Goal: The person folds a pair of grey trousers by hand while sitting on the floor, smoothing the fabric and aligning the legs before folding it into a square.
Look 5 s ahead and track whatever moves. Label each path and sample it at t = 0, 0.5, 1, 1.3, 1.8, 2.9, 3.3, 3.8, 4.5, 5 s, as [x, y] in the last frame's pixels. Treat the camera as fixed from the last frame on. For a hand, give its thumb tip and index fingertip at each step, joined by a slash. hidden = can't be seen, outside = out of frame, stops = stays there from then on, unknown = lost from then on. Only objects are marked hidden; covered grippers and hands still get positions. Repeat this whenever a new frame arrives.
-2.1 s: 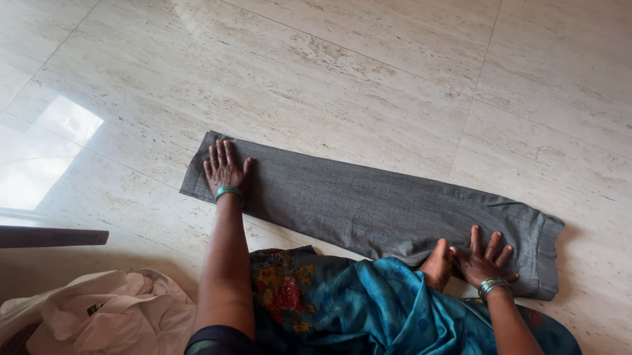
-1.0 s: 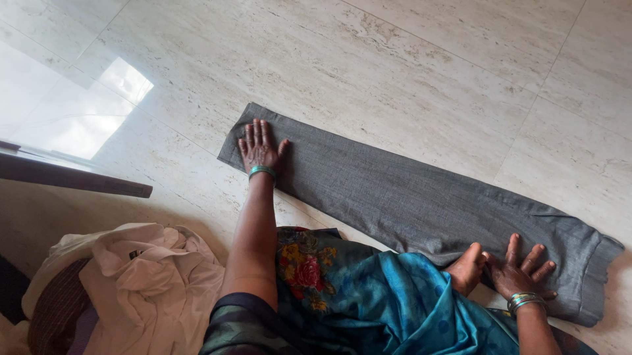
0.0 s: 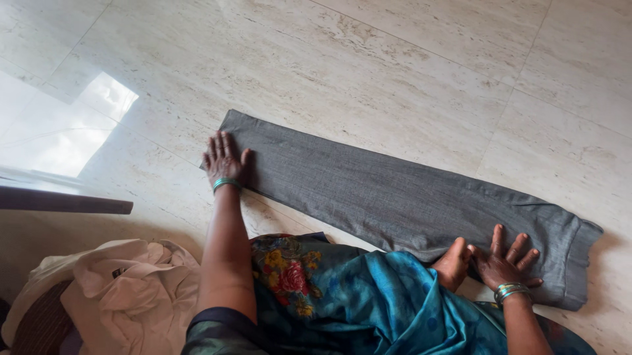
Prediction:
left hand: [250, 149]/[223, 131] [347, 165]/[332, 137] [367, 195]/[360, 163] [369, 194]/[362, 162] [370, 194]/[365, 162] [314, 154]/[292, 135] [368, 179]/[360, 149] [255, 144]/[226, 129] [266, 132]/[244, 114] [319, 142]/[296, 121]
right hand: [470, 246]/[499, 228] [467, 225]/[499, 207] [488, 230]/[531, 214] [538, 225]/[576, 220] [506, 206]/[534, 189] [469, 215]/[492, 195] [474, 217]/[496, 204] [474, 217]/[496, 206] [476, 220]/[498, 204] [475, 211]/[499, 192]

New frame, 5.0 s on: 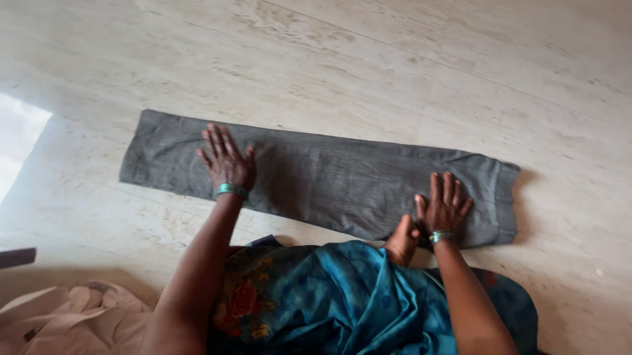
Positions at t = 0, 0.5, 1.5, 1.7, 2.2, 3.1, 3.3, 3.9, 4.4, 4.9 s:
left hand: [251, 150]/[222, 130] [355, 206]/[344, 172] [356, 207]/[345, 173] [358, 207]/[346, 173] [248, 171]/[223, 145] [210, 142]/[176, 122] [188, 158]/[148, 150] [356, 210]/[355, 180] stops
right hand: [418, 197]/[436, 175] [423, 193]/[444, 171] [438, 186]/[459, 165] [437, 194]/[463, 174] [417, 203]/[440, 182] [417, 205]/[439, 182] [416, 206]/[437, 184] [411, 204]/[432, 181] [473, 188]/[500, 173] [400, 181]/[415, 153]

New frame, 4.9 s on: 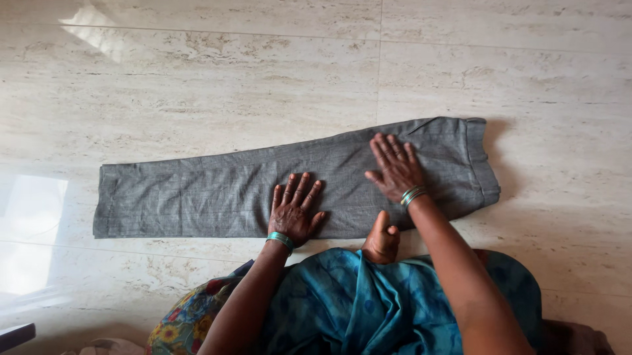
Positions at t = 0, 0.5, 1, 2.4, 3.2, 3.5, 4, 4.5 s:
grey trousers: [311, 185] [311, 185] [311, 185] [334, 192] [350, 203] [370, 199] [357, 192] [357, 192]
left hand: [326, 213]/[319, 183] [331, 210]/[321, 180] [204, 189]/[174, 173] [138, 220]/[110, 229] [240, 184]/[238, 169] [310, 216]/[318, 197] [312, 211]/[302, 182] [276, 184]/[259, 161]
right hand: [368, 173]/[376, 140] [394, 174]/[410, 145] [385, 184]/[398, 153] [390, 188]/[403, 157] [390, 187]/[403, 157] [391, 188]/[405, 157] [384, 168]/[395, 148] [301, 191]/[310, 163]

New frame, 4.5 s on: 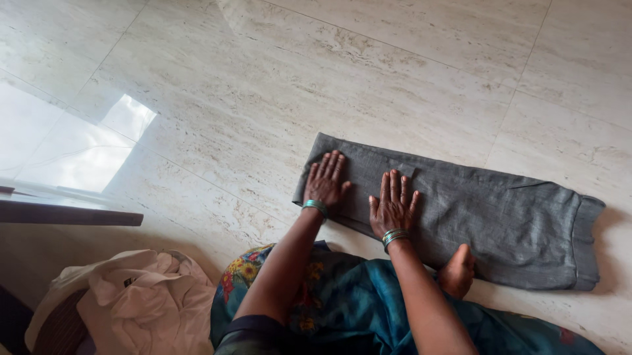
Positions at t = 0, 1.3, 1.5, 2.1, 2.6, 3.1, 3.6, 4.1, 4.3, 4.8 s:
grey trousers: [449, 215] [449, 215] [449, 215] [421, 192] [413, 191] [356, 190] [344, 195] stops
left hand: [348, 183]/[340, 157] [355, 181]/[344, 155] [390, 205]/[388, 176] [383, 198]/[379, 169] [374, 199]/[369, 170] [342, 173]/[344, 162] [352, 184]/[338, 158] [372, 199]/[370, 173] [375, 201]/[370, 174] [380, 209]/[383, 198]
right hand: [370, 198]/[387, 174] [375, 187]/[379, 173] [465, 195]/[474, 186] [531, 228]/[551, 245] [535, 202]/[528, 196] [363, 230]/[369, 199] [358, 238]/[362, 215] [365, 195]/[376, 168] [378, 180]/[392, 154] [389, 184]/[409, 164]

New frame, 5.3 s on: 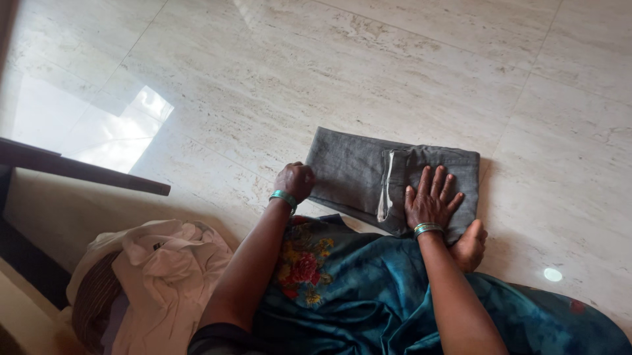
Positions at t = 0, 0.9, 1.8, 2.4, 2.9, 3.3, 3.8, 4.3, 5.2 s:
grey trousers: [390, 187] [397, 188] [403, 189] [401, 188] [399, 185] [393, 181] [388, 179] stops
left hand: [312, 180]/[313, 180] [316, 185]/[318, 186] [309, 182]/[313, 183] [315, 185]/[311, 180] [334, 151]/[338, 140] [324, 144]/[331, 138] [319, 144]/[320, 126] [389, 186]/[383, 158] [399, 194]/[399, 164]
right hand: [408, 189]/[429, 167] [410, 190]/[432, 169] [412, 191]/[434, 170] [411, 191]/[432, 170] [411, 190]/[432, 168] [410, 190]/[431, 170] [411, 189]/[435, 168] [409, 189]/[435, 172] [399, 182]/[414, 159]

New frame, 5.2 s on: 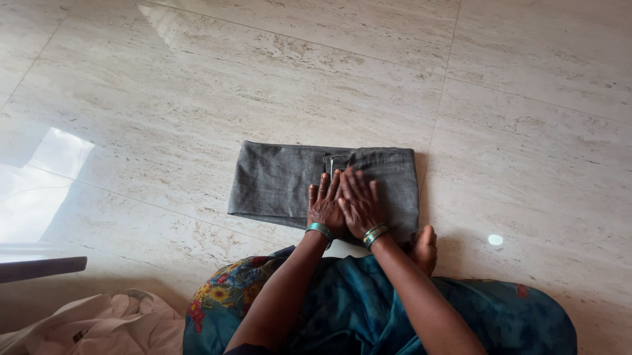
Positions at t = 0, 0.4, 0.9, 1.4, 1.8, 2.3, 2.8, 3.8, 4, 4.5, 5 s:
left hand: [348, 204]/[343, 174] [346, 202]/[340, 173] [346, 206]/[340, 176] [346, 208]/[339, 177] [343, 202]/[345, 182] [304, 179]/[292, 157] [293, 178]/[275, 158] [324, 185]/[313, 160] [326, 184]/[314, 159] [261, 181]/[227, 173] [385, 246]/[387, 214]
right hand: [346, 193]/[356, 168] [359, 175]/[368, 147] [360, 184]/[374, 159] [394, 165]/[416, 149] [345, 202]/[351, 176] [340, 207]/[349, 178] [343, 203]/[348, 174] [323, 217]/[328, 188] [326, 216]/[330, 188] [322, 211]/[324, 187] [383, 211]/[404, 184]

